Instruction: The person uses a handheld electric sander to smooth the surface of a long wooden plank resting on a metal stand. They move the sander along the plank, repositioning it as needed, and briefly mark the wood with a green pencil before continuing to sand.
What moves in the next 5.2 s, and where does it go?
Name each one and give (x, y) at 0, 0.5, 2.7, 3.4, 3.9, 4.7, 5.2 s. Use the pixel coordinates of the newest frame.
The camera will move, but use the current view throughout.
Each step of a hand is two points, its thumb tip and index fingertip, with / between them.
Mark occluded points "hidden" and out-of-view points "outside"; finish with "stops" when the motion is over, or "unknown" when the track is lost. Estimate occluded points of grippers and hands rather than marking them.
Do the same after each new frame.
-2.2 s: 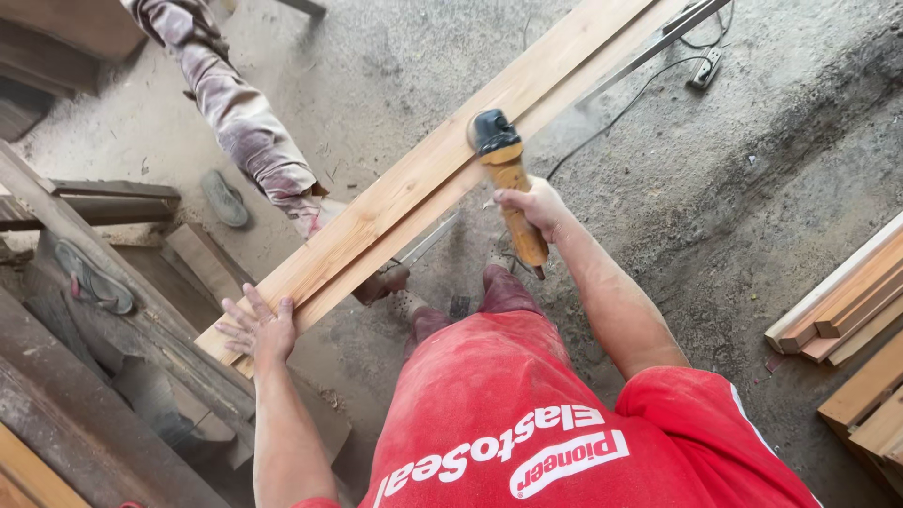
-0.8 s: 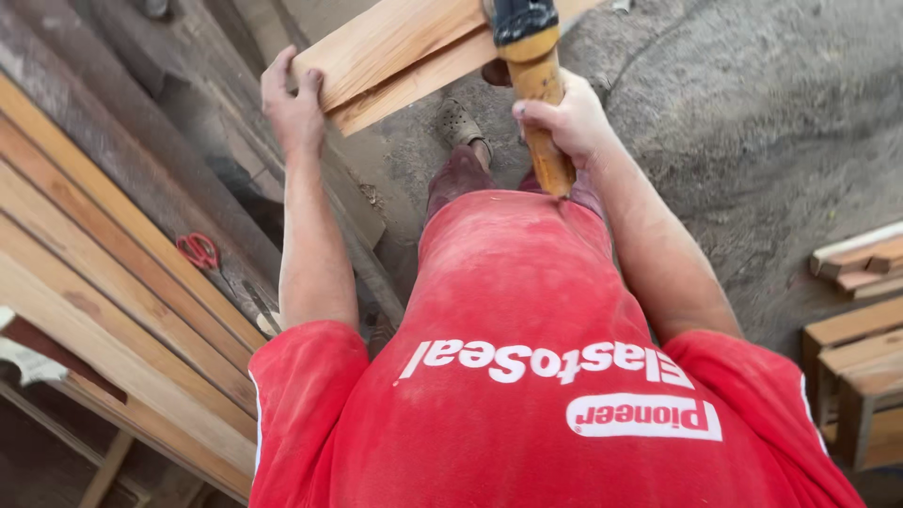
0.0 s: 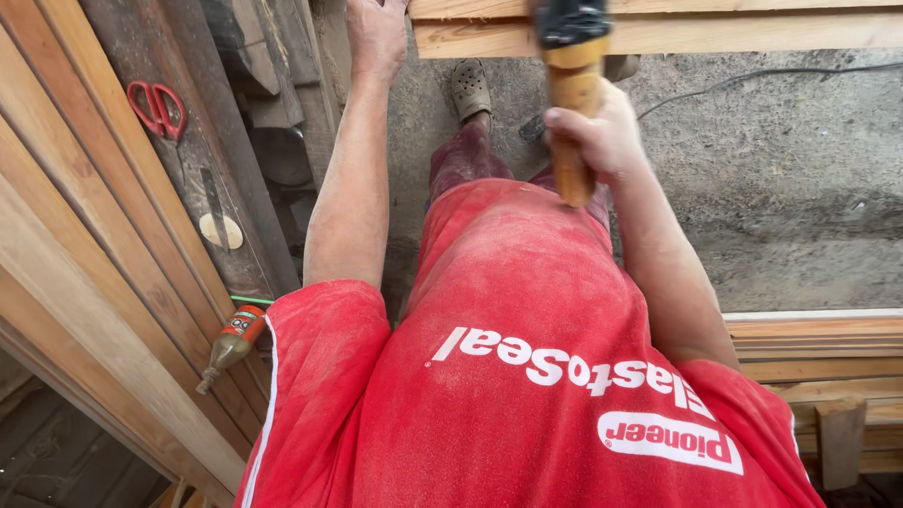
yellow and black electric sander: (573, 85) (584, 90) (645, 76) (579, 57) (537, 48) (737, 53) (656, 55)
left hand: outside (408, 72)/(401, 40) (477, 38)/outside (426, 20)/outside (348, 46)/(337, 25) (471, 31)/outside (464, 43)/outside
right hand: (554, 116)/(561, 96) (565, 118)/(567, 104) (627, 105)/(626, 92) (565, 84)/(571, 67) (525, 91)/(532, 65) (719, 63)/(718, 46) (640, 89)/(645, 62)

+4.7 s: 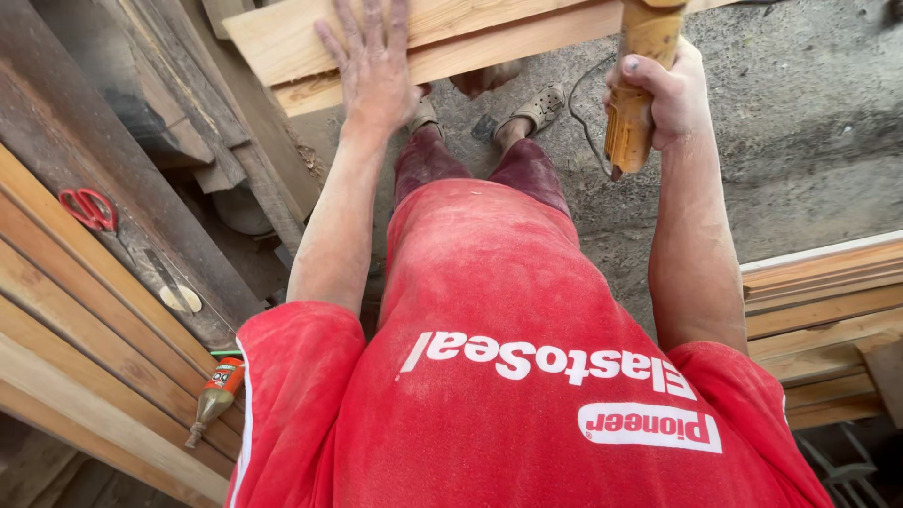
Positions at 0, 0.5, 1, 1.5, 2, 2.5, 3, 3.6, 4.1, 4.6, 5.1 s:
yellow and black electric sander: (645, 49) (569, 65) (667, 61) (635, 49) (713, 89) (766, 151) (622, 276) (671, 225) (700, 194) (724, 162) (745, 154)
long pale wooden plank: (515, 21) (515, 21) (515, 21) (515, 21) (515, 21) (515, 21) (515, 21) outside outside outside outside
left hand: (404, 73)/outside (403, 84)/outside (382, 83)/(338, 18) (419, 116)/(386, 58) (594, 219)/(658, 174) (692, 204)/(745, 186) outside outside outside outside (497, 9)/outside
right hand: (627, 63)/(629, 44) (559, 101)/(564, 72) (649, 80)/(652, 59) (612, 64)/(614, 48) (683, 96)/(667, 79) (745, 143)/(715, 125) (651, 276)/(640, 253) (710, 218)/(686, 195) (747, 172)/(718, 158) (756, 150)/(726, 139) (775, 142)/(738, 135)

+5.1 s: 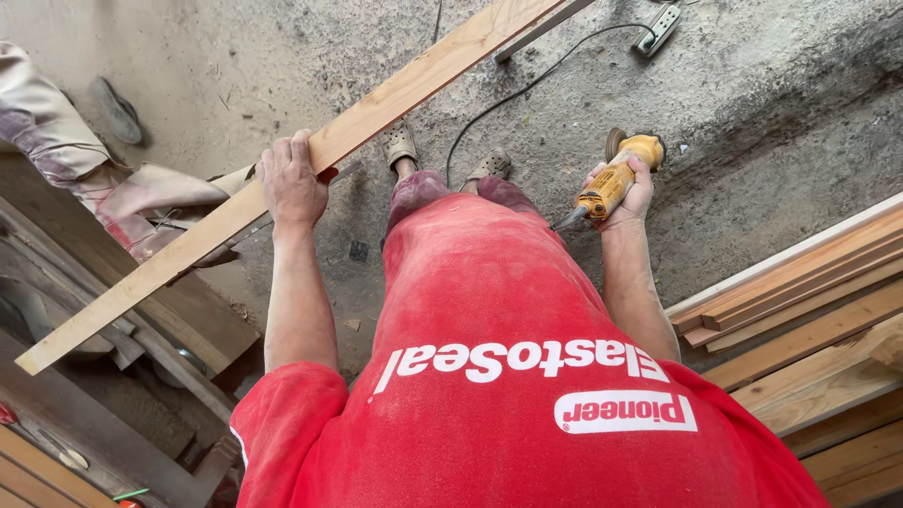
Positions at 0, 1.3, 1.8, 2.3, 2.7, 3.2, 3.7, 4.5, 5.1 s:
yellow and black electric sander: (621, 175) (610, 197) (600, 168) (612, 147) (615, 137) (619, 163) (576, 171) (644, 243) (640, 267)
long pale wooden plank: (388, 103) (450, 94) (432, 106) (412, 102) (355, 153) (335, 172) (353, 152) outside outside
left hand: (335, 170)/(308, 132) (421, 150)/(431, 90) (416, 158)/(428, 99) (375, 150)/(383, 98) (386, 140)/(382, 108) (386, 170)/(381, 142) (359, 178)/(364, 145) (332, 122)/(333, 109) (399, 86)/(394, 76)
right hand: (637, 157)/(607, 162) (628, 182)/(603, 182) (615, 154)/(597, 156) (627, 121)/(599, 131) (629, 117)/(602, 136) (629, 133)/(600, 146) (590, 153)/(570, 161) (669, 235)/(648, 224) (664, 271)/(644, 250)

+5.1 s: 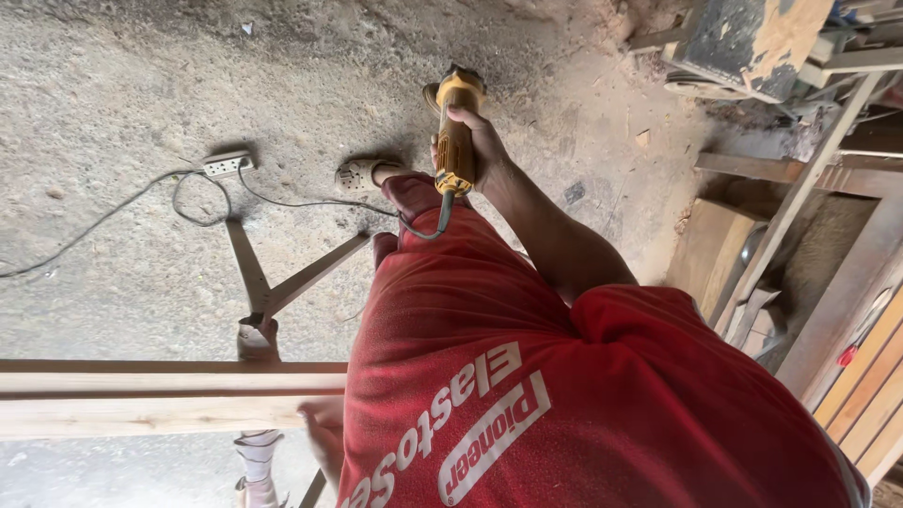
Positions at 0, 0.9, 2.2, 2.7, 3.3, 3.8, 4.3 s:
yellow and black electric sander: (457, 130) (456, 119) (441, 136) (421, 135) (492, 107) (496, 85) (446, 97)
long pale wooden plank: (190, 399) (171, 395) (211, 315) (220, 353) (271, 364) (254, 420) (331, 481)
left hand: (306, 404)/(307, 395) (305, 405)/(314, 395) (291, 361)/(299, 358) (300, 387)/(268, 413) (322, 392)/(270, 382) (271, 417)/(234, 406) (286, 429)/(274, 427)
right hand: (451, 108)/(441, 122) (448, 95)/(433, 113) (437, 116)/(426, 139) (411, 115)/(403, 140) (484, 86)/(474, 109) (487, 64)/(475, 84) (427, 76)/(423, 98)

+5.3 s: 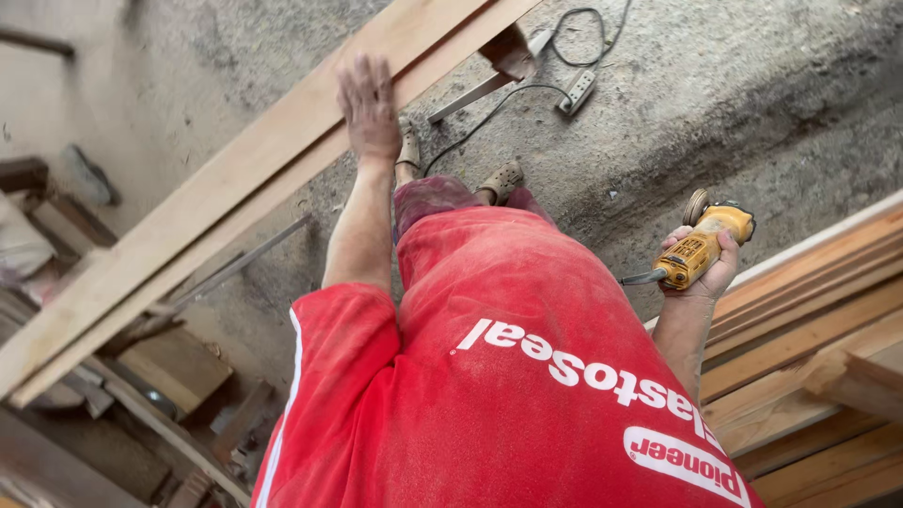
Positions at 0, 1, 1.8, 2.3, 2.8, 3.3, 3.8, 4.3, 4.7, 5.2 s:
yellow and black electric sander: (704, 244) (819, 255) (902, 260) outside (877, 229) (826, 208) (765, 138) (722, 160) (720, 141) (503, 126)
long pale wooden plank: (332, 116) (536, 63) (554, 19) (557, 57) (490, 59) (410, 85) (366, 138) (333, 195) (377, 184) (442, 4)
left hand: (363, 102)/(370, 49) (472, 152)/(474, 123) (471, 177)/(448, 145) (487, 170)/(468, 126) (446, 138)/(429, 104) (383, 125)/(378, 87) (370, 159)/(367, 119) (365, 166)/(368, 138) (391, 175)/(392, 138) (415, 204)/(396, 172)
right hand: (728, 231)/(699, 217) (726, 229)/(696, 220) (767, 232)/(735, 227) (785, 232)/(752, 226) (769, 214)/(729, 211) (786, 200)/(756, 190) (795, 138)/(753, 133) (847, 132)/(795, 100) (870, 111)/(815, 83) (635, 68)/(629, 21)

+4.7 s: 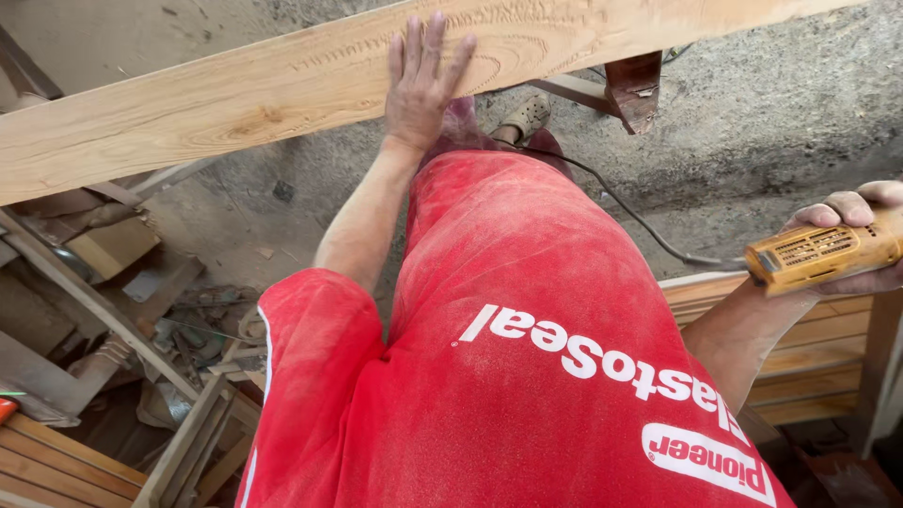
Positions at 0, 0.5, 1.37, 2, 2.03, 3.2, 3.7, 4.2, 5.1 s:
yellow and black electric sander: (864, 240) (772, 109) outside outside outside (475, 302) (475, 302) hidden hidden
long pale wooden plank: (409, 63) outside stops
green pencil: (11, 394) hidden hidden hidden hidden hidden hidden hidden (75, 351)
left hand: (438, 63)/(476, 17) (445, 114)/(447, 63) (446, 216)/(432, 194) (437, 485)/(445, 495) outside (334, 350)/(322, 332) (308, 322)/(301, 308) (198, 326)/(196, 319) (125, 330)/(133, 329)
right hand: outside/(890, 213) (788, 108)/(804, 52) outside outside outside (495, 206)/(499, 187) (464, 212)/(471, 208) (457, 205)/(462, 203) (390, 197)/(394, 177)

